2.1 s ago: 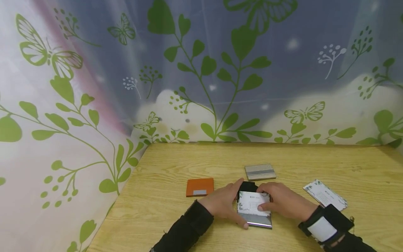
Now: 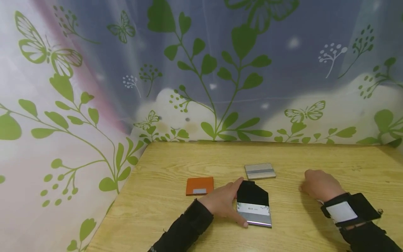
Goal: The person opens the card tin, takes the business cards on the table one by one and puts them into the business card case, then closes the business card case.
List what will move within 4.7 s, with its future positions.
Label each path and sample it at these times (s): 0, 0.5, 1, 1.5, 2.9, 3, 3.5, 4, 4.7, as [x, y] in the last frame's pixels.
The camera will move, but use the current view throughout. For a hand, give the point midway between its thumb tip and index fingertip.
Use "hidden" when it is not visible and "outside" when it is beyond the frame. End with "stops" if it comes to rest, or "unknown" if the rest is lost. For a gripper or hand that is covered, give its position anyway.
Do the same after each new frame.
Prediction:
black card case: [254, 207] [254, 207] [253, 207] [254, 207] [254, 217] [254, 217] [253, 207] stops
business card with leafy border: hidden hidden hidden [309, 186] [253, 203] [253, 203] [251, 209] stops
business card with green foliage: hidden hidden hidden hidden [317, 187] [317, 187] [317, 187] [317, 187] [304, 184]

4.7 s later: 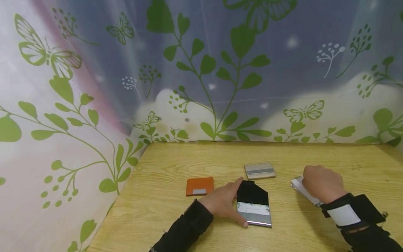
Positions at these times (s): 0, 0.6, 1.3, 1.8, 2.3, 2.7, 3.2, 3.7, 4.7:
black card case: [254, 206] [254, 206] [255, 217] [253, 207] [253, 207] [253, 207] [253, 207] [254, 209] [254, 217]
business card with green foliage: [302, 183] [264, 187] [253, 203] [251, 208] [253, 209] [253, 209] [253, 209] [253, 209] hidden
white business card with yellow stripe: hidden hidden [311, 190] [311, 190] [304, 184] [298, 179] [289, 165] [257, 192] [253, 205]
right hand: [302, 180] [263, 179] [252, 195] [256, 201] unknown

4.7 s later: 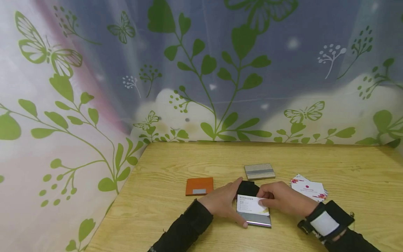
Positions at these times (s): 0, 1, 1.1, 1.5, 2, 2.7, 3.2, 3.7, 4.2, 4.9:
black card case: [254, 218] [253, 210] [253, 210] [253, 207] [253, 208] [254, 216] [253, 207] stops
business card with red flowers: [309, 190] [298, 185] [296, 187] [297, 182] [261, 189] [254, 196] [251, 209] stops
business card with leafy border: hidden hidden hidden hidden hidden [302, 188] [302, 188] [302, 188] [288, 185] [274, 182]
right hand: [255, 198] [296, 189] [296, 190] [295, 181] [264, 182] [255, 189] [254, 205] [279, 186] unknown

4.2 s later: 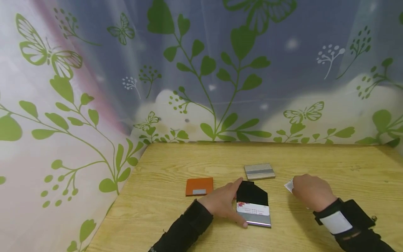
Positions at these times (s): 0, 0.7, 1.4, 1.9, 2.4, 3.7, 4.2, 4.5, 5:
black card case: [253, 207] [253, 207] [254, 217] [253, 208] [253, 207] [253, 208] [253, 212] [254, 212] [254, 217]
business card with leafy border: [287, 185] [274, 182] [253, 204] [250, 209] [253, 209] [253, 209] [253, 209] [253, 209] hidden
business card with green leaf corners: hidden hidden [298, 189] [298, 189] hidden [267, 186] [255, 195] [255, 195] [254, 201]

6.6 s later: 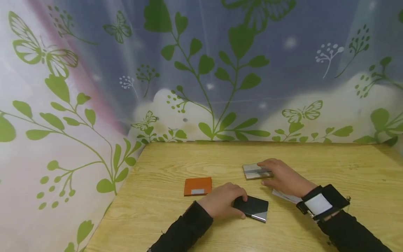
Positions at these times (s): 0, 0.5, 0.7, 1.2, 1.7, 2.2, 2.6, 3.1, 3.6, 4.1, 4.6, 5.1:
black card case: [252, 208] [230, 185] stops
silver card case: [257, 171] [256, 167] [260, 181] [255, 215] [255, 217] [253, 216] [258, 214] [258, 209] [259, 209] [259, 209] [259, 213] [260, 214]
orange card case: [198, 186] [189, 185] stops
white business card with green curve: [286, 197] [286, 197] [286, 197] [286, 197] [286, 197] [286, 197] [286, 197] [293, 190] [296, 186] [282, 173] [258, 198] [259, 199]
left hand: [242, 204] [227, 184] [234, 184] [247, 213] [247, 213] [247, 212] [248, 208] [247, 199] stops
right hand: [256, 171] [252, 168] [254, 179] [250, 213] [255, 215] [254, 214] [253, 203] [265, 181] [296, 183] [283, 177] [259, 191] [259, 189]

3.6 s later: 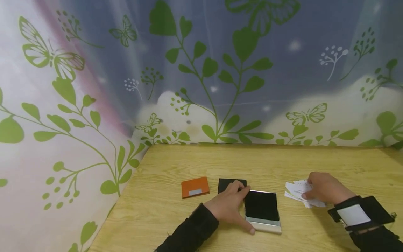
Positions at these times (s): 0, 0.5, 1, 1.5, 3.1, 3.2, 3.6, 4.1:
silver card case: [263, 212] [263, 212] [263, 217] [263, 217] [263, 212] [263, 212] [263, 212] [263, 221]
white business card with green curve: [301, 190] [286, 176] [262, 201] [263, 202] [262, 215] [262, 215] [262, 215] hidden
white business card with yellow stripe: hidden [306, 189] [306, 189] [306, 189] [307, 186] [305, 182] [276, 183] [261, 207]
right hand: [301, 186] [287, 180] [263, 193] [262, 192] [304, 179] [301, 177] [275, 179] [259, 198]

